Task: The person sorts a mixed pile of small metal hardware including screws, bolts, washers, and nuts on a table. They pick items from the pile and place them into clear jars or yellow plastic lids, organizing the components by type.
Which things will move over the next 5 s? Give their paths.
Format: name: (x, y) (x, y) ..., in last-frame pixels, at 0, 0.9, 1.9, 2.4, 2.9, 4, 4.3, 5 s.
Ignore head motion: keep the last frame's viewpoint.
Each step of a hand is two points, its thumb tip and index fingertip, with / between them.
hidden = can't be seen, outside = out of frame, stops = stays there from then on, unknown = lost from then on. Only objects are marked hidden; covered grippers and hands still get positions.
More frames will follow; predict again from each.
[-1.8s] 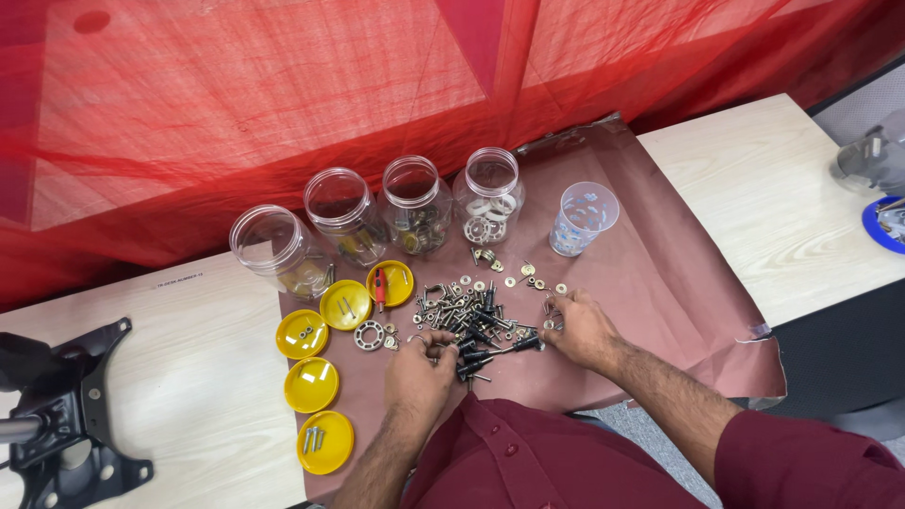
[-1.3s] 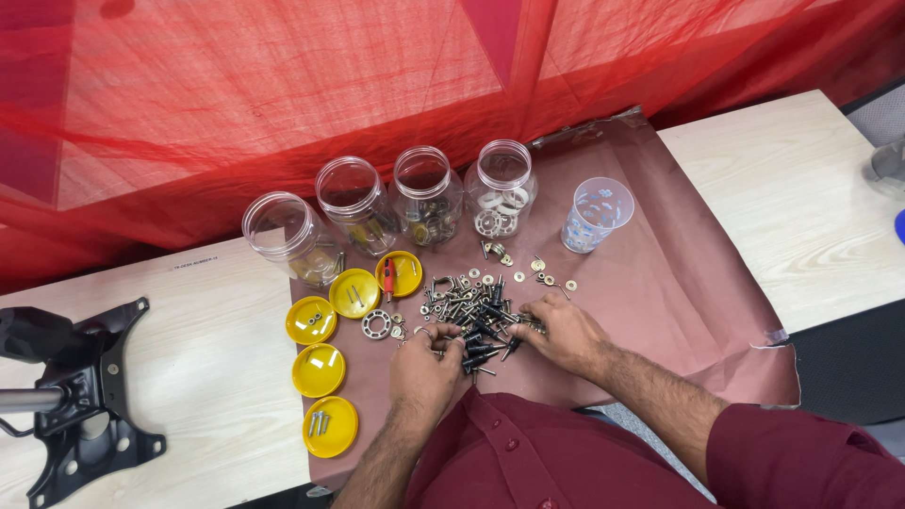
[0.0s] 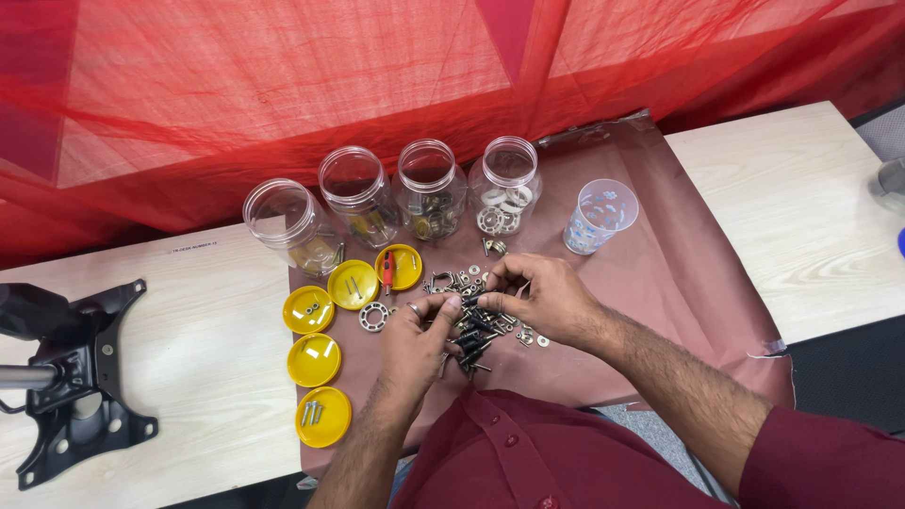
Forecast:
black-sleeved bolt: (471, 301) (467, 291) (477, 276) (465, 278) (457, 276) (341, 170) hidden hidden
left hand: (456, 303)/(463, 301) (450, 296)/(456, 294) (457, 291)/(456, 276) (430, 286)/(442, 286) (432, 286)/(440, 281) (322, 176)/(325, 172) (346, 189)/(345, 183) (393, 363)/(391, 356)
right hand: (484, 304)/(495, 291) (481, 278)/(479, 287) (497, 280)/(486, 258) (484, 290)/(474, 271) (482, 264)/(470, 260) (509, 290)/(503, 288) (528, 301)/(525, 298) (500, 307)/(497, 304)

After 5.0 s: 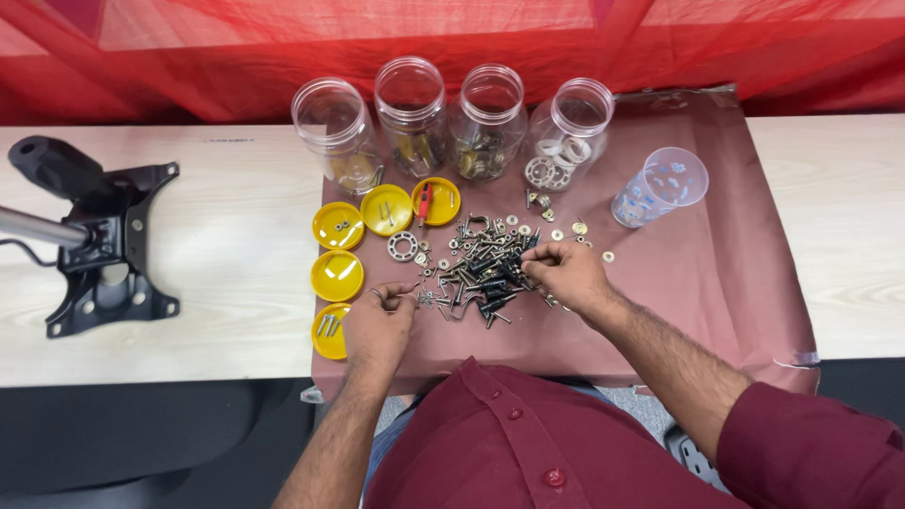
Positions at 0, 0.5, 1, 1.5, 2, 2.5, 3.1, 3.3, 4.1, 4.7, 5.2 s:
small metal screw: hidden hidden (475, 239) (455, 247) (482, 230) (475, 224) (478, 226) (478, 224) (338, 111) hidden hidden
round metal fitting: (537, 201) (537, 201) (537, 201) (537, 201) (537, 201) (537, 201) (537, 201) (537, 201) (537, 201) (537, 201) (560, 201)
left hand: (410, 298)/(408, 291) (432, 327)/(426, 319) (435, 338)/(429, 330) (441, 313)/(427, 292) (480, 242)/(482, 227) (459, 231)/(473, 223) (469, 233)/(477, 225) (469, 233)/(476, 220) (342, 115)/(331, 107) (425, 234)/(420, 225) (472, 301)/(469, 290)
right hand: (526, 268)/(523, 264) (489, 248)/(486, 241) (480, 249)/(472, 231) (461, 234)/(455, 246) (495, 217)/(494, 244) (495, 222)/(480, 225) (492, 236)/(486, 226) (491, 227)/(485, 218) (539, 241)/(529, 240) (566, 249)/(562, 250) (554, 218)/(570, 207)

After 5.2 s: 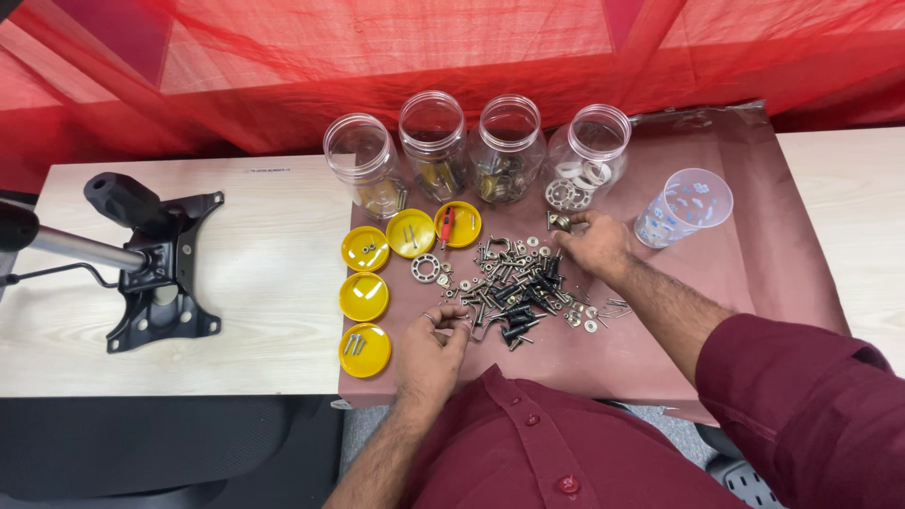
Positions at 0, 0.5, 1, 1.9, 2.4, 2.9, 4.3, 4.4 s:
round metal fitting: (561, 222) (571, 245) (495, 286) (486, 261) (485, 261) (482, 257) (472, 260) (470, 261)
left hand: (466, 324)/(464, 313) (481, 314)/(479, 303) (480, 273)/(489, 279) (462, 262)/(475, 268) (469, 270)/(474, 255) (468, 270)/(467, 252) (453, 264)/(466, 270) (450, 262)/(464, 267)
right hand: (556, 239)/(573, 227) (557, 259)/(567, 252) (505, 303)/(500, 290) (508, 251)/(498, 256) (506, 264)/(501, 250) (506, 264)/(505, 255) (503, 250)/(502, 239) (503, 251)/(502, 238)

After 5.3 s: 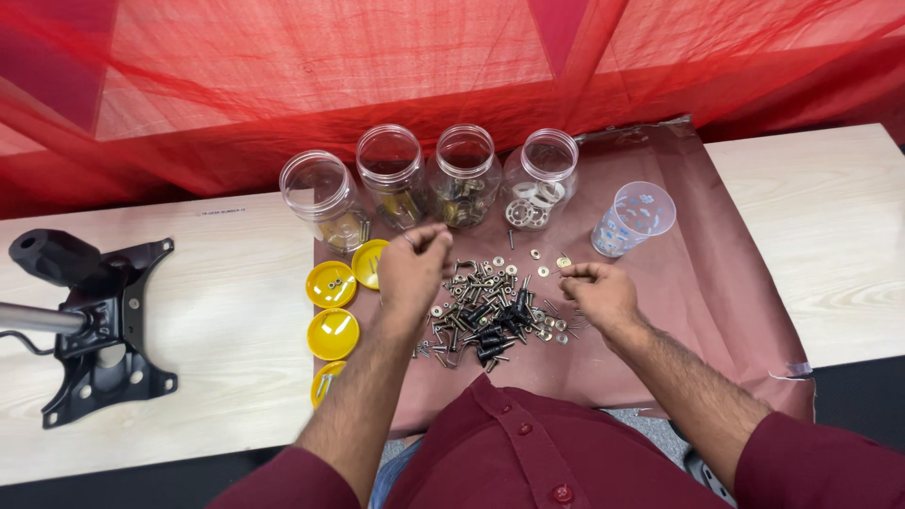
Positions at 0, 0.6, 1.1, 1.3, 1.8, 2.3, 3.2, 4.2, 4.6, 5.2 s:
flat metal washer: (563, 262) (568, 261) (573, 260) (575, 259) (553, 261) (539, 274) (651, 193) hidden hidden hidden
small metal nut: hidden hidden hidden hidden hidden hidden hidden (546, 279) (508, 266) (480, 259)
left hand: (446, 237)/(447, 230) (478, 337)/(474, 323) (497, 332)/(494, 320) (503, 333)/(498, 320) (520, 317)/(513, 301) (544, 283)/(538, 261) (535, 289)/(533, 276) (492, 335)/(485, 324) (509, 281)/(496, 255) (468, 264)/(477, 260)
right hand: (565, 283)/(563, 276) (595, 266)/(573, 251) (584, 266)/(577, 259) (571, 266)/(576, 260) (557, 258)/(556, 266) (554, 267)/(543, 276) (658, 190)/(660, 187) (544, 285)/(545, 278) (516, 272)/(530, 234) (498, 266)/(495, 233)

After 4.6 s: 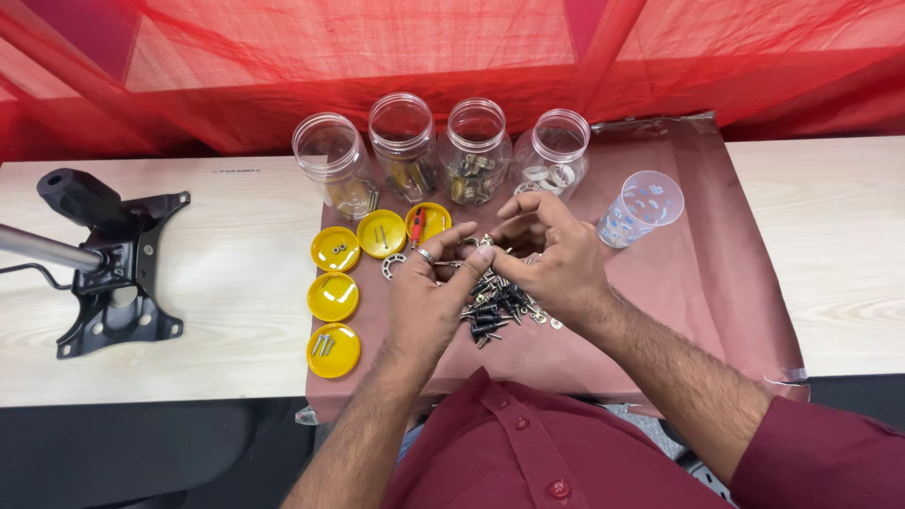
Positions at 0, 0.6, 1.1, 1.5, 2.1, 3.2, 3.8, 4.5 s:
small metal nut: (485, 243) (456, 231) (427, 237) (299, 151) hidden hidden hidden hidden
small metal nut: hidden hidden hidden hidden hidden hidden (431, 253) (462, 228)
left hand: (483, 258)/(476, 232) (442, 234)/(454, 233) (414, 243)/(430, 239) (309, 150)/(295, 145) (315, 206)/(311, 201) (375, 327)/(374, 319) (421, 266)/(421, 241) (453, 242)/(459, 224)
right hand: (493, 249)/(511, 213) (472, 240)/(474, 207) (439, 239)/(434, 228) (441, 261)/(439, 255) (462, 286)/(463, 279) (435, 297)/(444, 292) (451, 245)/(441, 254) (483, 223)/(482, 215)

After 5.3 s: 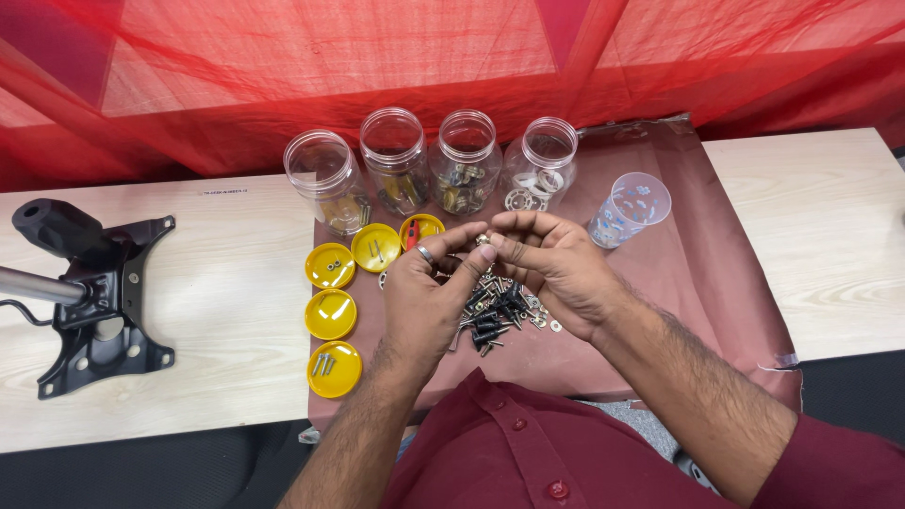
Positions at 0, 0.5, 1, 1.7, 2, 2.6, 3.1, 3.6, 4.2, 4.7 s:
small metal nut: (484, 239) (482, 248) (306, 158) hidden hidden hidden hidden hidden hidden hidden
black-sleeved bolt: hidden hidden hidden hidden hidden (518, 303) (491, 288) (508, 275) (512, 266) (519, 270)
left hand: (487, 252)/(484, 231) (474, 253)/(477, 244) (313, 160)/(303, 152) (324, 170)/(319, 163) (368, 223)/(366, 215) (450, 315)/(449, 304) (487, 306)/(483, 291) (496, 278)/(498, 272) (493, 271)/(496, 262) (504, 284)/(509, 297)
right hand: (506, 239)/(499, 222) (498, 254)/(491, 241) (503, 275)/(494, 266) (515, 299)/(520, 271) (499, 321)/(502, 290) (507, 315)/(515, 301) (496, 274)/(499, 271) (524, 261)/(519, 264) (535, 253)/(525, 272) (527, 269)/(519, 247)

